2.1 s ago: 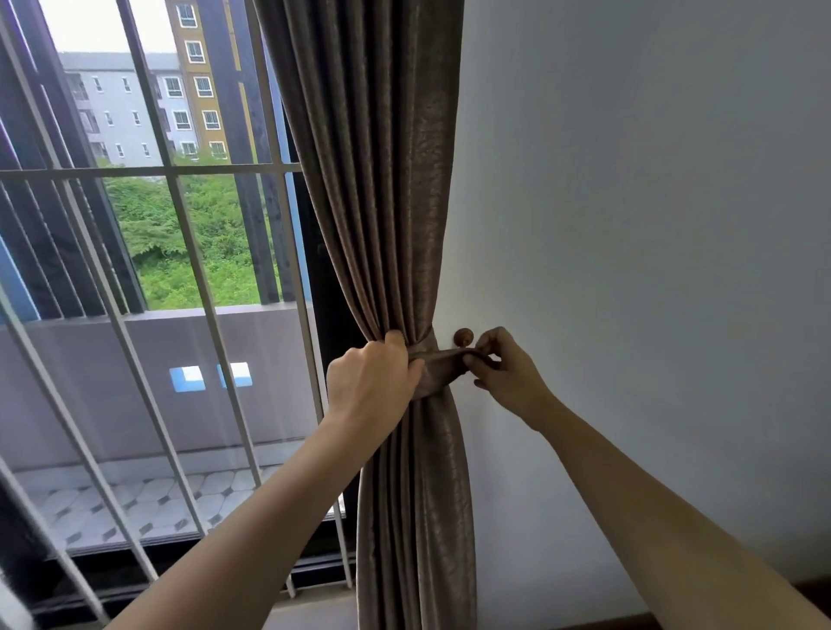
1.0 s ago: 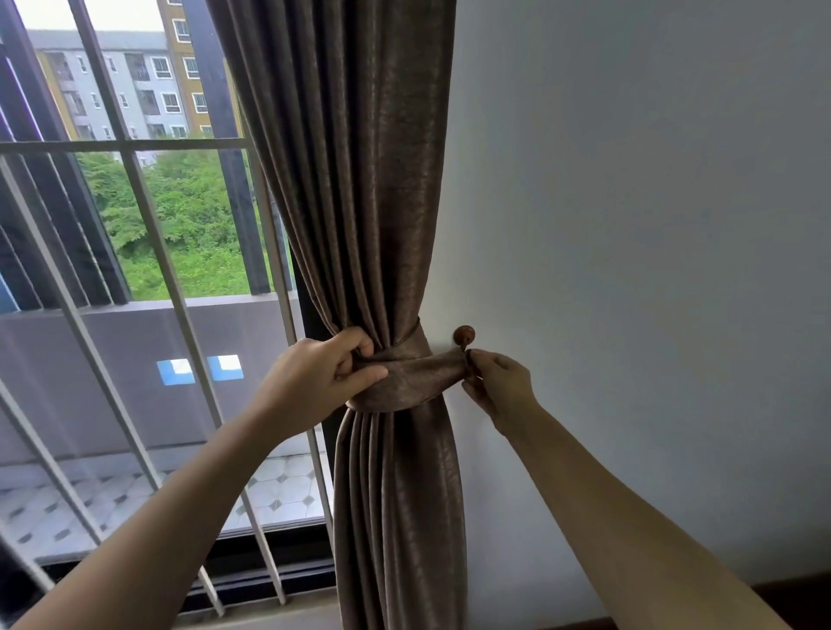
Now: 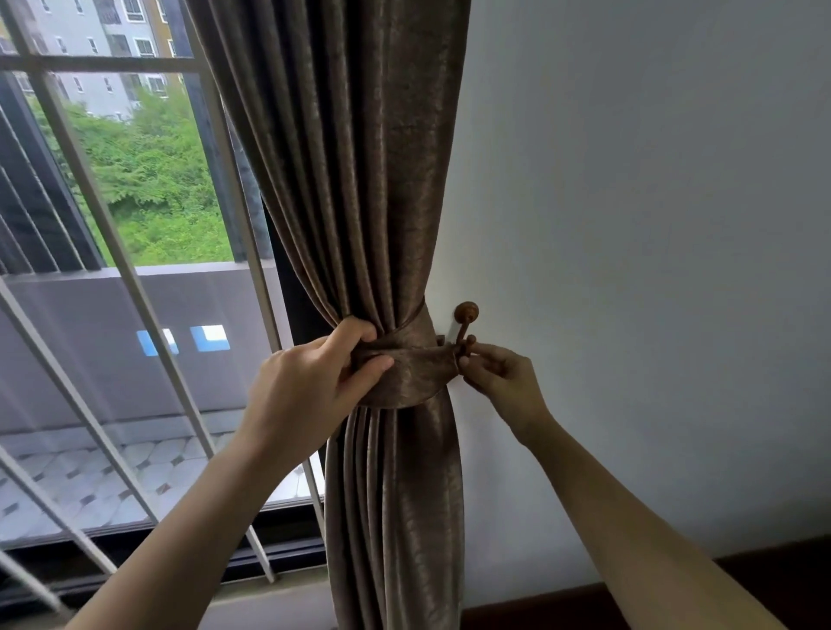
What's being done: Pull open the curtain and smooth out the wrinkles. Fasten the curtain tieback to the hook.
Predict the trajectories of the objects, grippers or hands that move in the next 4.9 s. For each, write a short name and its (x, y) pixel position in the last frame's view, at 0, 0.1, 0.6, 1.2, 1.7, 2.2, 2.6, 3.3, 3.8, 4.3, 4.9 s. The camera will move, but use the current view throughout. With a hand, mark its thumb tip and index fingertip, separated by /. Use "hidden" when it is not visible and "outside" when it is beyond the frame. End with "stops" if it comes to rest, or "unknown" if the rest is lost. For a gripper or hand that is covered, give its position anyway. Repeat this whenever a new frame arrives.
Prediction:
brown pleated curtain: (366, 279) (368, 279) (378, 273) (389, 278) (394, 276) (413, 281) (410, 274) stops
left hand: (386, 360)/(369, 341) (390, 360)/(372, 341) (403, 362)/(387, 341) (340, 397)/(355, 404) (380, 431)/(367, 453) (383, 426)/(370, 444) (387, 427)/(385, 442) (382, 387)/(388, 397) (388, 398)/(393, 403) (216, 371)/(201, 329) outside
right hand: (462, 364)/(460, 347) (458, 363)/(462, 346) (475, 341)/(472, 336) (441, 386)/(427, 402) (403, 427)/(413, 425) (445, 428)/(467, 439) (440, 415)/(441, 417) (434, 361)/(442, 331) (430, 365)/(444, 320) (277, 439)/(292, 356) outside

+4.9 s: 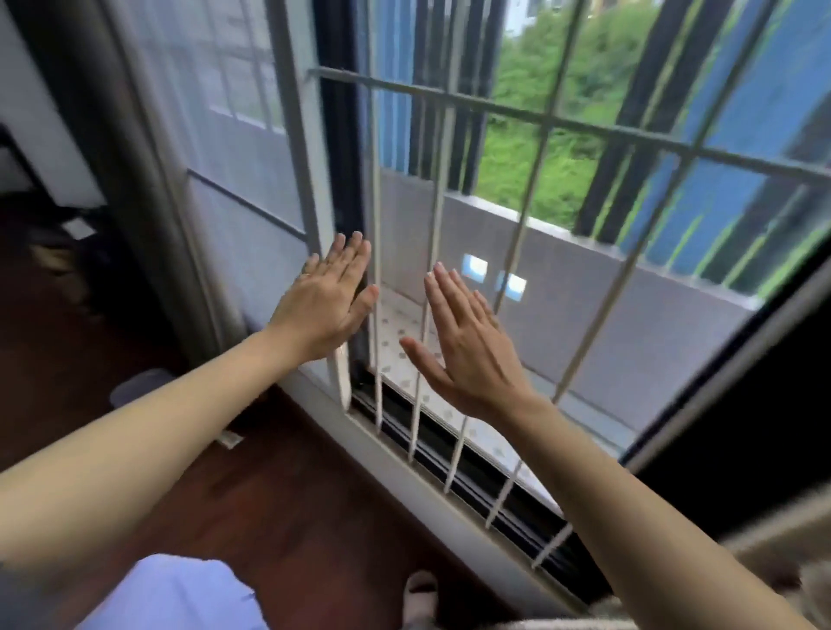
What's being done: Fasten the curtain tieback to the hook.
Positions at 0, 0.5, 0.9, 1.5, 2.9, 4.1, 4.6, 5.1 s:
brown pleated curtain: (136, 182) (136, 182) (136, 182) (136, 182) (147, 156) (168, 161) (158, 151) (155, 142)
left hand: (365, 281)/(351, 234) (109, 198)/(95, 166) (21, 191)/(4, 166) outside (68, 130)/(78, 112) (78, 139)/(79, 141) (65, 137)/(47, 113) (71, 127)/(88, 136)
right hand: (395, 328)/(420, 262) (136, 209)/(152, 161) (66, 198)/(79, 160) (20, 161)/(39, 140) (58, 151)/(92, 148) (68, 189)/(91, 173) (64, 194)/(88, 176) (66, 152)/(67, 137)

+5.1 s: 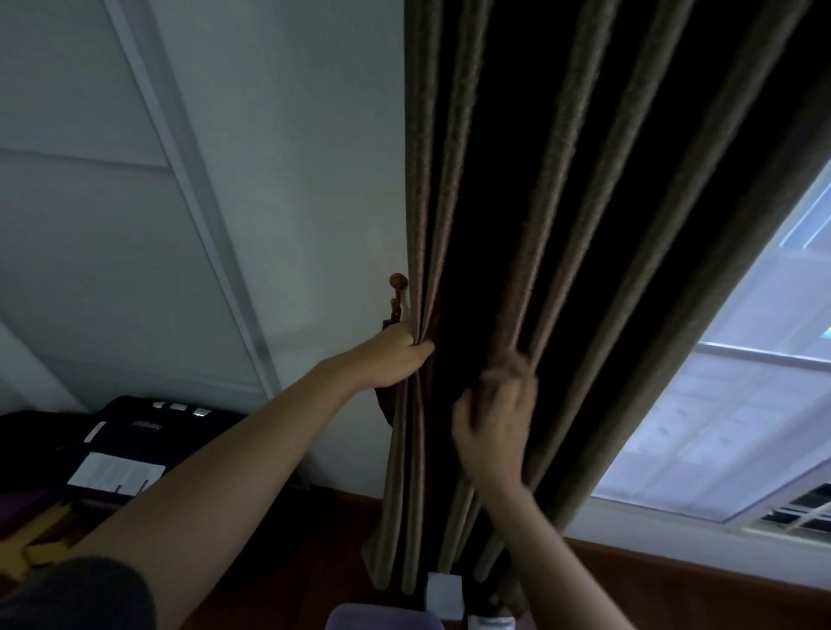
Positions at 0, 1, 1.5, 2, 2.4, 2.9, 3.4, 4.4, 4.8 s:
brown pleated curtain: (526, 305) (532, 311) (535, 309) (529, 308) (531, 309) (545, 318) (532, 308) (543, 314) (544, 308)
left hand: (432, 339)/(443, 341) (455, 341)/(447, 363) (461, 339)/(452, 357) (447, 336)/(452, 351) (459, 343)/(461, 355) (491, 362)/(475, 368) (467, 335)/(472, 339) (491, 351)/(483, 362) (494, 336)/(487, 342)
right hand: (462, 394)/(477, 368) (442, 409)/(438, 400) (456, 403)/(460, 378) (493, 355)/(496, 341) (457, 414)/(450, 398) (449, 419)/(444, 413) (565, 327)/(611, 299) (475, 419)/(468, 390) (489, 422)/(479, 389)

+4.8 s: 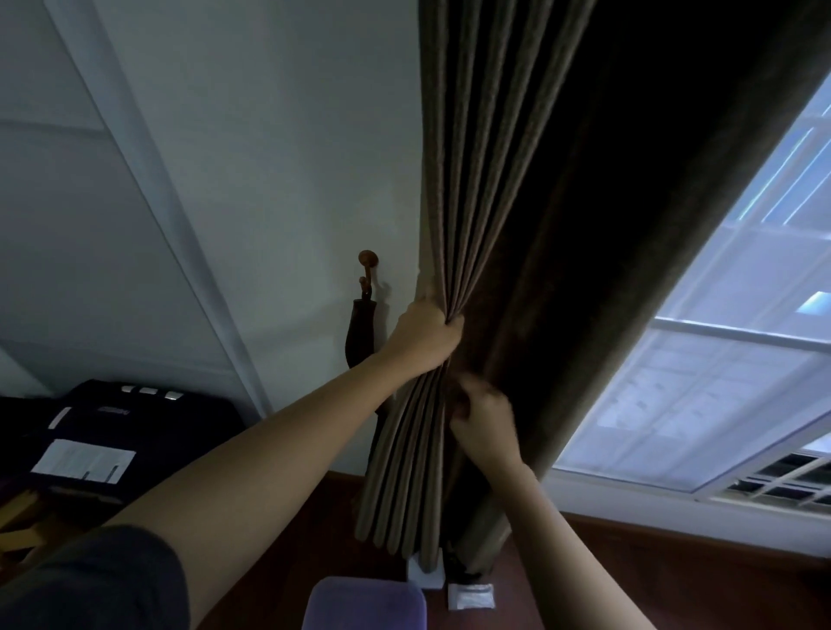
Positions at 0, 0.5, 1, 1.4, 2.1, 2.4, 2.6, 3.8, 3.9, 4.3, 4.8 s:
brown pleated curtain: (519, 286) (484, 279) (474, 278) (480, 280) (479, 283) (471, 283) (476, 286) (483, 279) (473, 275) (329, 250) (267, 251)
brown fabric tieback: (361, 342) (361, 342) (361, 342) (361, 342) (361, 342) (361, 342) (361, 342) (361, 342) (361, 342) (361, 342) (340, 353)
left hand: (463, 315)/(457, 321) (452, 315)/(453, 329) (457, 312)/(462, 324) (476, 334)/(471, 342) (453, 337)/(455, 347) (456, 339)/(465, 332) (459, 337)/(471, 345) (508, 346)/(497, 328) (487, 340)/(480, 325) (359, 307)/(359, 281) (297, 296)/(295, 285)
right hand: (460, 403)/(450, 369) (516, 330)/(512, 314) (465, 396)/(449, 347) (451, 391)/(446, 350) (515, 299)/(483, 291) (509, 292)/(489, 289) (522, 301)/(489, 294) (505, 331)/(487, 329) (454, 355)/(437, 356) (393, 342)/(392, 336) (343, 330)/(354, 335)

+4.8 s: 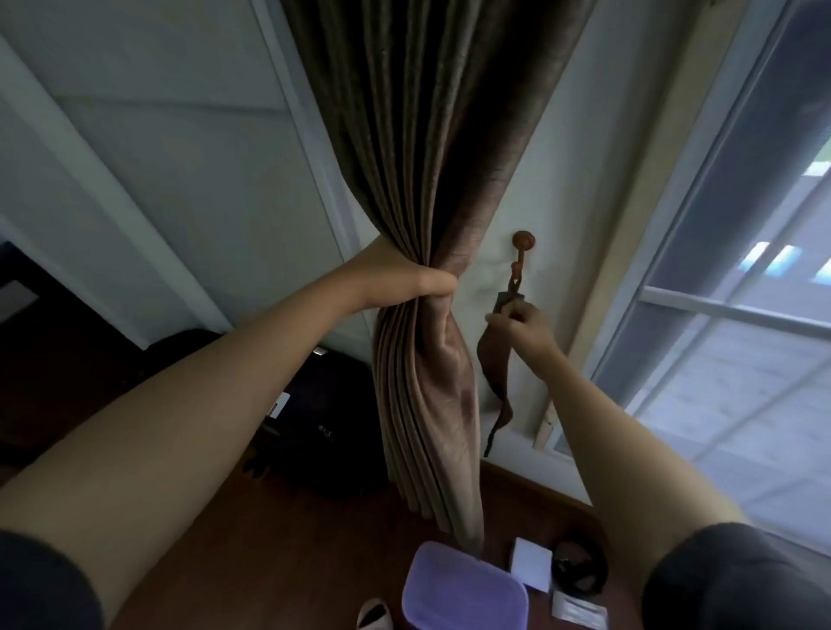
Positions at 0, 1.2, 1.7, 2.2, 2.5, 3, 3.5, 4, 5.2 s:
brown pleated curtain: (425, 234) (666, 239) (692, 236) (696, 243) (665, 250) (665, 263) (673, 265) (673, 273) (650, 265)
brown fabric tieback: (493, 357) (770, 495) (647, 404) (633, 360) (658, 366) (635, 367) (662, 369) (633, 375) (612, 370)
left hand: (451, 286)/(449, 273) (697, 314)/(654, 282) (725, 307)/(698, 300) (737, 327)/(710, 299) (572, 320)/(601, 289) (585, 340)/(583, 340) (620, 306)/(620, 300) (581, 318)/(574, 324) (565, 318)/(579, 302)
right hand: (484, 319)/(497, 328) (661, 381)/(679, 393) (616, 361)/(620, 355) (612, 334)/(653, 331) (627, 345)/(650, 338) (624, 368)/(647, 348) (624, 373)/(647, 356) (614, 373)/(643, 360) (597, 359)/(647, 323)

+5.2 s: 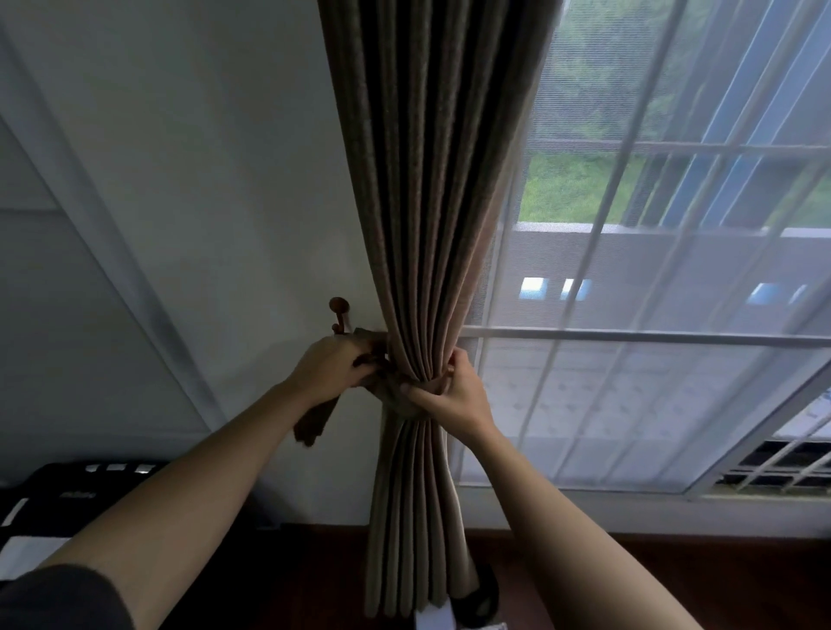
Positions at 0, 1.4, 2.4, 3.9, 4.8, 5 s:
brown fabric tieback: (396, 391) (409, 396) (417, 395) (429, 422) (423, 416) (427, 414)
left hand: (378, 361)/(387, 346) (394, 358)/(417, 349) (406, 332)/(413, 312) (440, 409)/(442, 386) (405, 359)/(416, 361) (405, 358)/(412, 359)
right hand: (404, 388)/(435, 351) (411, 381)/(429, 339) (420, 386)/(435, 360) (454, 387)/(448, 343) (451, 348)/(433, 359) (453, 360)/(451, 360)

